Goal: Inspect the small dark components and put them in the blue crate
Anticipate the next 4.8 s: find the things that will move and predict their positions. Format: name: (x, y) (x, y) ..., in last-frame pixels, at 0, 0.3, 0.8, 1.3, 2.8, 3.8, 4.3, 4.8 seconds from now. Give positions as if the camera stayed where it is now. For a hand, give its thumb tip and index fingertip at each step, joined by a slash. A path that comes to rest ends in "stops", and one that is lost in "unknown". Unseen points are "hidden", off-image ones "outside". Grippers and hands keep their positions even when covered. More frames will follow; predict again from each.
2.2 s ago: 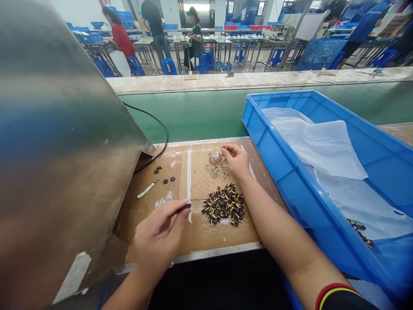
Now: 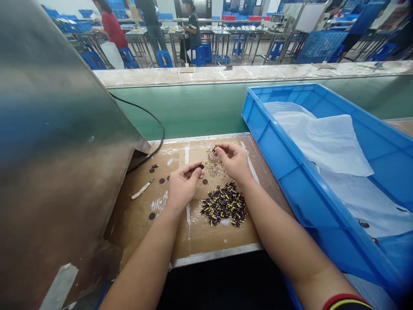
dark round disc: (201, 166) (198, 164) (192, 164) (190, 164) (267, 235) hidden hidden hidden
small black and yellow component: (214, 151) (206, 163) (209, 162) (198, 165) hidden hidden hidden hidden
left hand: (203, 168)/(202, 162) (202, 167)/(199, 164) (194, 166)/(191, 163) (190, 166)/(188, 163) (207, 183)/(208, 176) (212, 184)/(206, 175) (215, 185)/(207, 174) (214, 185)/(207, 178)
right hand: (216, 149)/(214, 147) (208, 161)/(207, 159) (211, 158)/(211, 161) (201, 170)/(197, 162) (269, 235)/(263, 228) unknown

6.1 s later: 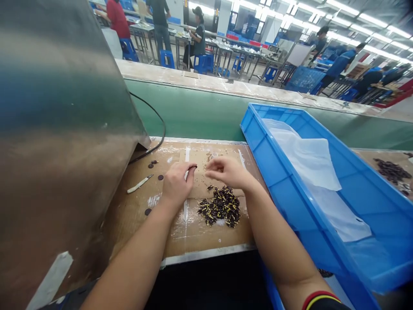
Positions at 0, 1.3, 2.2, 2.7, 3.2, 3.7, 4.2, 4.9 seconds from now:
dark round disc: (194, 167) (200, 168) (201, 168) (203, 166) (204, 168) (204, 170) (199, 166) (200, 167)
small black and yellow component: hidden (214, 153) (215, 166) (215, 169) (214, 170) (216, 171) (212, 169) (207, 169)
left hand: (194, 169)/(197, 166) (200, 170)/(202, 168) (201, 170)/(202, 167) (204, 170)/(201, 162) (205, 172)/(204, 168) (206, 174)/(205, 168) (200, 166)/(197, 166) (201, 168)/(197, 167)
right hand: (207, 175)/(207, 173) (219, 153)/(211, 152) (217, 166)/(215, 166) (218, 165)/(216, 165) (216, 166)/(215, 167) (217, 165)/(216, 167) (217, 168)/(214, 167) (210, 173)/(207, 167)

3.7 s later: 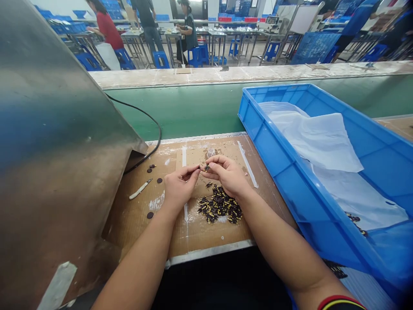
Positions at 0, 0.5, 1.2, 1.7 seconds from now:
dark round disc: (197, 168) (189, 166) (188, 167) (193, 167)
small black and yellow component: (207, 168) (200, 167) (195, 168) (197, 170)
left hand: (200, 172)/(199, 166) (188, 166)/(188, 166) (188, 168)/(187, 167) (192, 170)/(191, 167)
right hand: (207, 163)/(208, 163) (204, 166)/(203, 164) (198, 172)/(195, 166) (200, 174)/(195, 169)

